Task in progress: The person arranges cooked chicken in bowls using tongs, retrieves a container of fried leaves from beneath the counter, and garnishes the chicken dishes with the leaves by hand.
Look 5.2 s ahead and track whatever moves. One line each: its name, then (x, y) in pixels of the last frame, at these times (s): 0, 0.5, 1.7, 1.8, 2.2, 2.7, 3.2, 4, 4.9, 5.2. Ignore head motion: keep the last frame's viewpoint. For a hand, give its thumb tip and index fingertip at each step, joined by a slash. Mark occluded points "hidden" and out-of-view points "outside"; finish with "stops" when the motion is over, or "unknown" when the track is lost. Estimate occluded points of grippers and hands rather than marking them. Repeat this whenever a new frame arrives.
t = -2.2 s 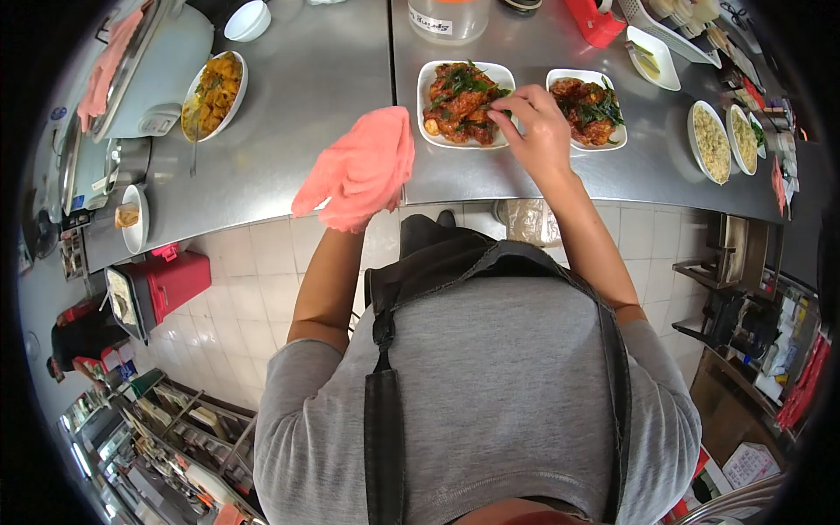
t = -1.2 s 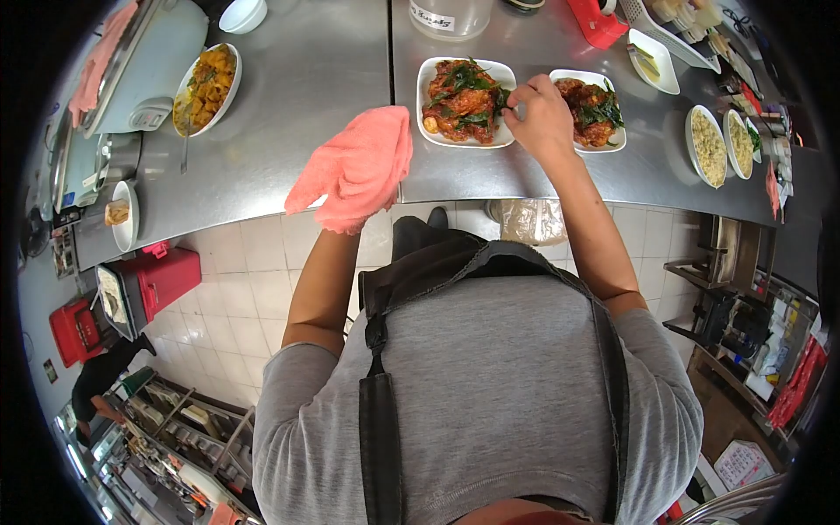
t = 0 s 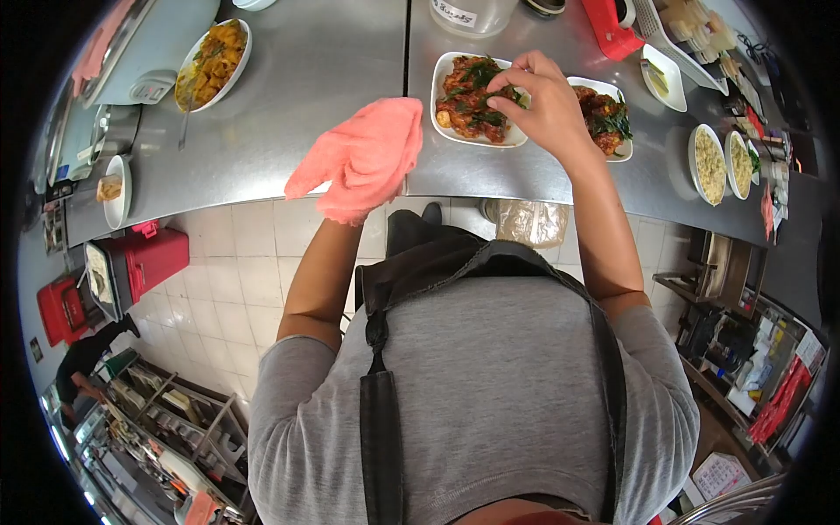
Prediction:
pink cloth: (364, 157) (364, 157) (362, 161) (362, 162) (360, 162) (362, 160) (362, 161) (359, 161) (390, 100) (379, 96)
left hand: (402, 157)/(405, 143) (396, 165)/(403, 145) (395, 163)/(412, 143) (390, 161)/(411, 142) (386, 170)/(406, 137) (403, 198)/(413, 146) (413, 174)/(418, 145) (410, 184)/(392, 158) (438, 98)/(433, 86) (418, 82)/(415, 81)
right hand: (496, 103)/(496, 88) (540, 94)/(533, 79) (540, 122)/(535, 114) (539, 123)/(535, 115) (540, 129)/(536, 119) (528, 97)/(534, 89) (522, 100)/(522, 89) (499, 88)/(500, 83) (523, 139)/(535, 111) (531, 127)/(544, 102)

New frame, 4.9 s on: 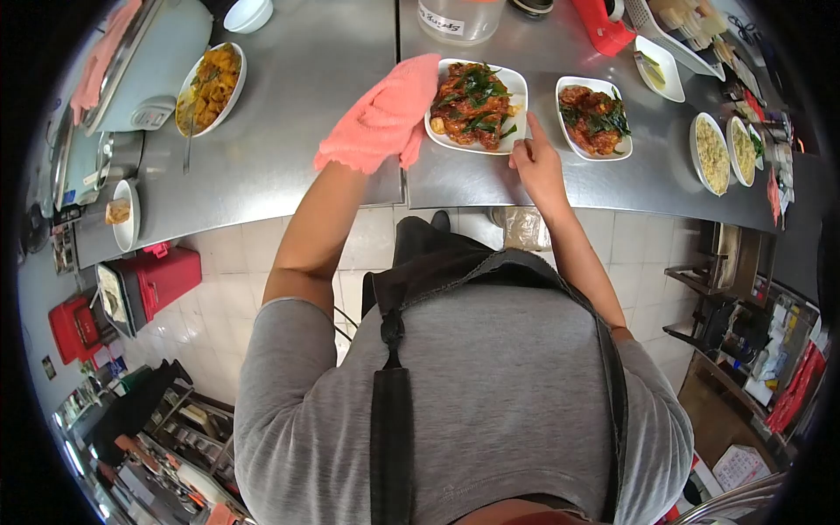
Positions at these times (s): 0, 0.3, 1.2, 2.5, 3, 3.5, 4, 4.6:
pink cloth: (385, 115) (375, 111) (388, 126) (339, 233) (399, 112) (408, 87) (409, 76) (444, 68)
white square bowl of chicken: (475, 106) (474, 108) (481, 127) (483, 131) (486, 124) (488, 126) stops
left hand: (432, 110)/(426, 98) (412, 95)/(409, 93) (408, 108)/(408, 109) (378, 211)/(377, 207) (427, 96)/(427, 96) (442, 81)/(460, 73) (438, 83)/(447, 82) (479, 84)/(475, 78)
right hand: (520, 145)/(531, 115) (527, 132)/(539, 105) (505, 168)/(533, 137) (355, 249)/(354, 232) (493, 166)/(516, 150) (516, 158)/(529, 132) (526, 152)/(531, 122) (528, 149)/(529, 117)

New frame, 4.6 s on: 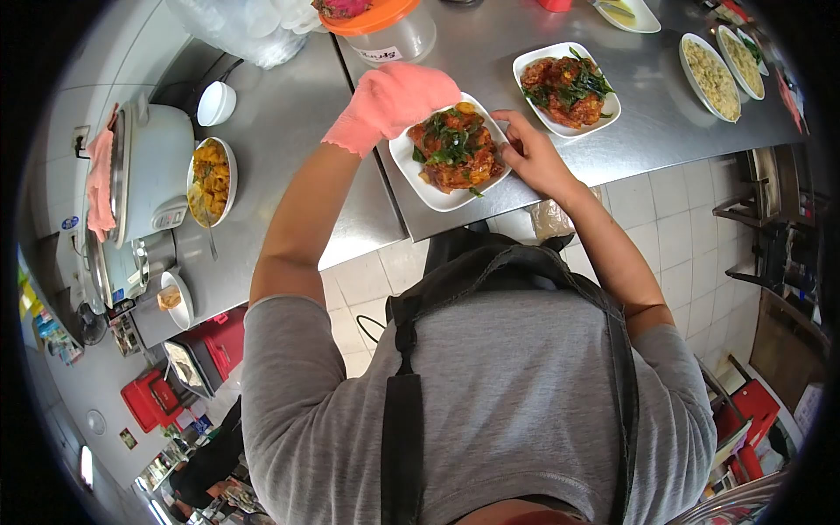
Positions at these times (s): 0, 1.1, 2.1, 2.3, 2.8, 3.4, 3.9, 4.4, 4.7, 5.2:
pink cloth: (391, 102) (368, 167) (327, 216) (364, 149) (341, 169) (345, 154) (381, 110) (366, 131) (358, 163) (310, 229)
white square bowl of chicken: (451, 150) (447, 162) (442, 166) (443, 162) stops
left hand: (430, 103)/(426, 99) (391, 130)/(400, 116) (356, 182)/(343, 194) (406, 123)/(398, 126) (380, 143)/(374, 151) (390, 130)/(392, 134) (430, 97)/(433, 91) (406, 108)/(405, 114) (397, 131)/(403, 140) (324, 190)/(333, 193)
right hand: (504, 150)/(493, 116) (500, 166)/(497, 135) (504, 139)/(500, 125) (491, 127)/(484, 119) (499, 138)/(494, 124) (502, 138)/(490, 117) (492, 130)/(476, 111) (491, 133)/(475, 111) (491, 135)/(477, 113) (473, 103)/(464, 87)

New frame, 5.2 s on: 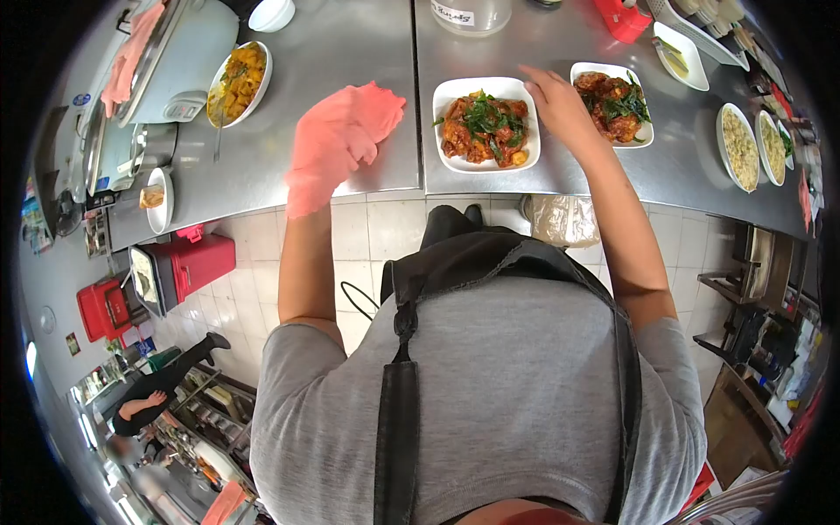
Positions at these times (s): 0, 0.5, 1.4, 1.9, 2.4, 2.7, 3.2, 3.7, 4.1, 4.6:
pink cloth: (339, 139) (386, 139) (370, 122) (441, 74) (314, 116) (394, 164) (386, 146) (478, 124) (544, 70) (529, 91)
white square bowl of chicken: (486, 125) (485, 126) (487, 129) (486, 130) (490, 121) (486, 127) (471, 149) (602, 188) (687, 192) (693, 150)
left hand: (368, 106)/(375, 113) (416, 116)/(412, 110) (410, 101)/(411, 109) (484, 79)/(479, 72) (335, 107)/(344, 104) (446, 157)/(443, 153) (498, 167)/(487, 162) (527, 153)/(514, 137) (581, 76)/(572, 77) (562, 87)/(552, 76)
right hand: (528, 85)/(524, 69) (527, 91)/(522, 82) (526, 93)/(521, 85) (522, 95)/(517, 87) (546, 133)/(551, 120) (531, 155)/(539, 116) (525, 168)/(530, 122) (629, 230)/(645, 201) (695, 231)/(705, 221) (709, 181)/(709, 173)

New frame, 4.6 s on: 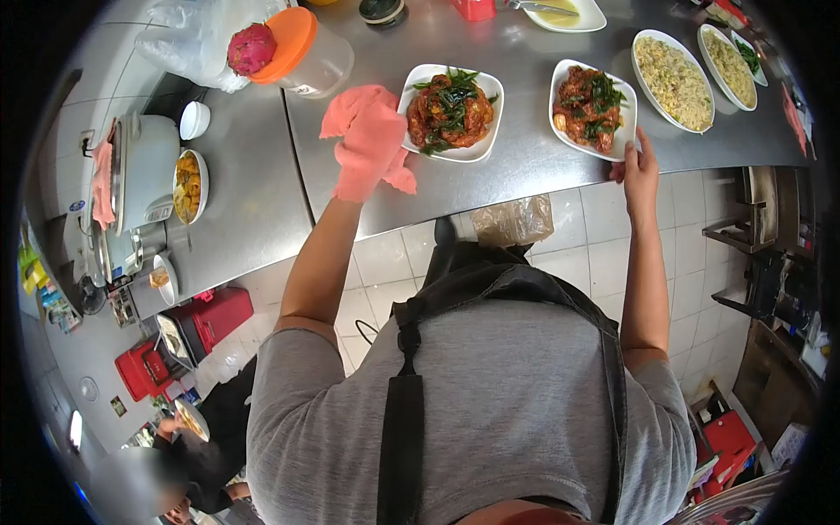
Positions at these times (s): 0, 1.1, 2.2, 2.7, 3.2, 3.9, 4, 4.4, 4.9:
pink cloth: (366, 136) (374, 100) (385, 99) (370, 130) (382, 119) (382, 124) (385, 115) (393, 103) (377, 105)
white square bowl of chicken: (450, 113) (448, 114) (471, 134) stops
left hand: (399, 115)/(388, 109) (407, 90)/(409, 87) (413, 95)/(402, 98) (397, 158)/(391, 152) (391, 137)/(394, 134) (405, 128)/(404, 120) (410, 121)/(410, 112) (416, 107)/(420, 98) (398, 100)/(407, 91)
right hand: (626, 140)/(632, 128) (463, 202)/(466, 179) (521, 167)/(527, 146) (520, 169)/(526, 146) (499, 172)/(516, 147) stops

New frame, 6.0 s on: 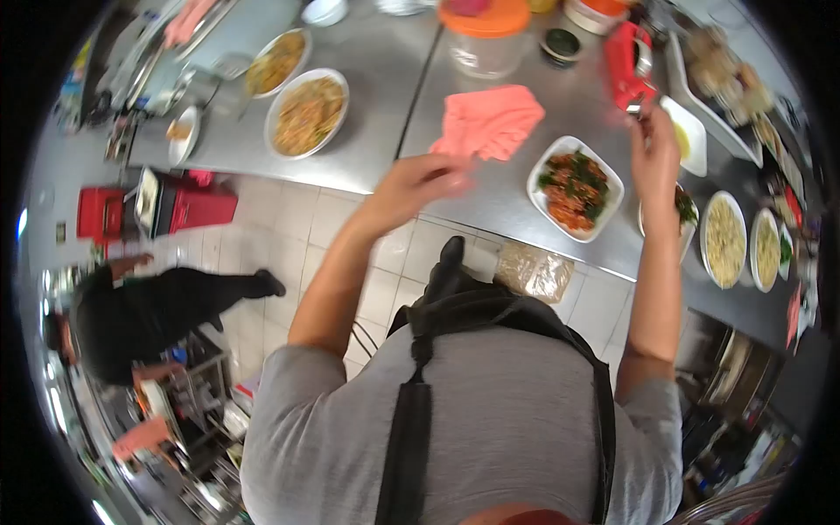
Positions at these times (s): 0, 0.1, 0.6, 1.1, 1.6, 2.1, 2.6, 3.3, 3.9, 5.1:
metal tongs: (637, 112) (562, 137) (443, 137) (610, 206) (606, 188) (619, 186) (595, 149) (534, 166) (556, 161) (534, 171)
left hand: (461, 178)/(468, 173) (483, 141)/(503, 148) (427, 152)/(433, 118) (603, 209)/(624, 199) (620, 178)/(626, 169) (642, 184)/(648, 184) (614, 143)/(631, 144) (522, 162)/(528, 152) (550, 156)/(559, 148) (518, 148)/(532, 151)
right hand: (630, 119)/(637, 112) (555, 143)/(560, 129) (627, 266)/(651, 255) (684, 284)/(684, 306) stops

